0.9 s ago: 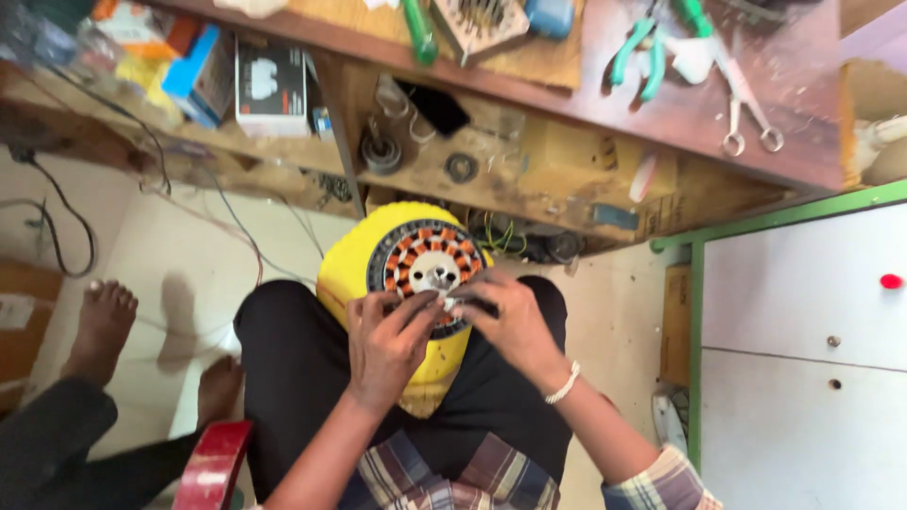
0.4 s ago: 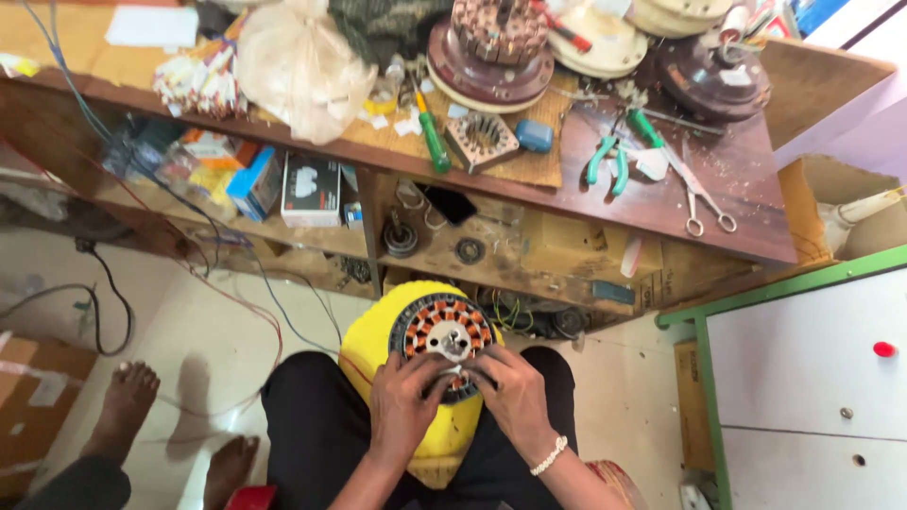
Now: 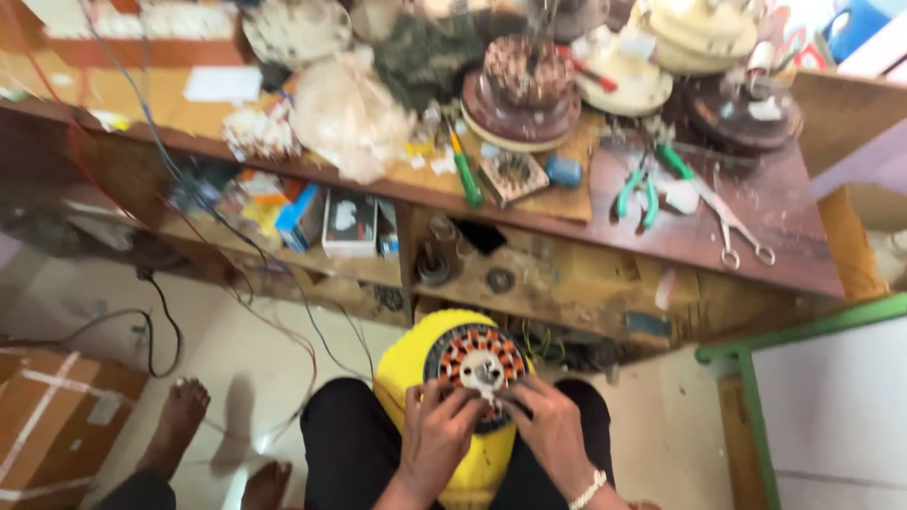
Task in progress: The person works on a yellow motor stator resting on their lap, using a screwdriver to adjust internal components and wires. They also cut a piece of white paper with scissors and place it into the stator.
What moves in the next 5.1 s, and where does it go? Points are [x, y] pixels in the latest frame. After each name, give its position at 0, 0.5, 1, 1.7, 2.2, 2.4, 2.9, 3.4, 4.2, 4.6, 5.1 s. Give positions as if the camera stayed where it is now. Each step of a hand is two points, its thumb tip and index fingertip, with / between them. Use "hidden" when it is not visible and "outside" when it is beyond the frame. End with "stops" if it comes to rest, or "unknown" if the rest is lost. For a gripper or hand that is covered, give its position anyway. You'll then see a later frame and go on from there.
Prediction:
round motor stator with copper coils: [479, 374] [480, 371] [478, 373] [475, 371] [484, 371] [488, 370] [488, 373] [484, 374] [516, 323] hidden hidden
left hand: [474, 411]/[480, 397] [481, 408]/[478, 396] [485, 408]/[488, 395] [480, 400]/[481, 385] [485, 409]/[489, 398] [482, 407]/[493, 396] [481, 412]/[488, 402] [470, 419]/[481, 402] [538, 358]/[538, 354] [537, 418]/[537, 412] [334, 462]/[333, 455]
right hand: [505, 404]/[503, 390] [505, 405]/[505, 393] [503, 405]/[505, 392] [503, 401]/[502, 386] [559, 458]/[551, 447] [532, 476]/[526, 464] [532, 485]/[528, 474] [531, 487]/[529, 476] [409, 259]/[402, 252] [185, 171]/[179, 162] unknown

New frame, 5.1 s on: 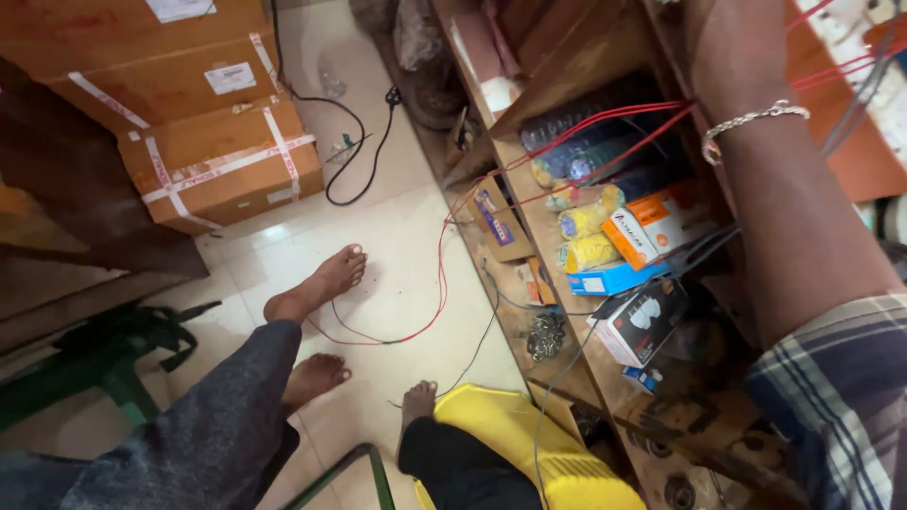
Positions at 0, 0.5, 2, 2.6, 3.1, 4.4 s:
round motor stator with copper coils: hidden hidden outside outside outside [621, 493]
left hand: [371, 353]/[373, 344] [312, 321]/[322, 305] outside outside outside outside

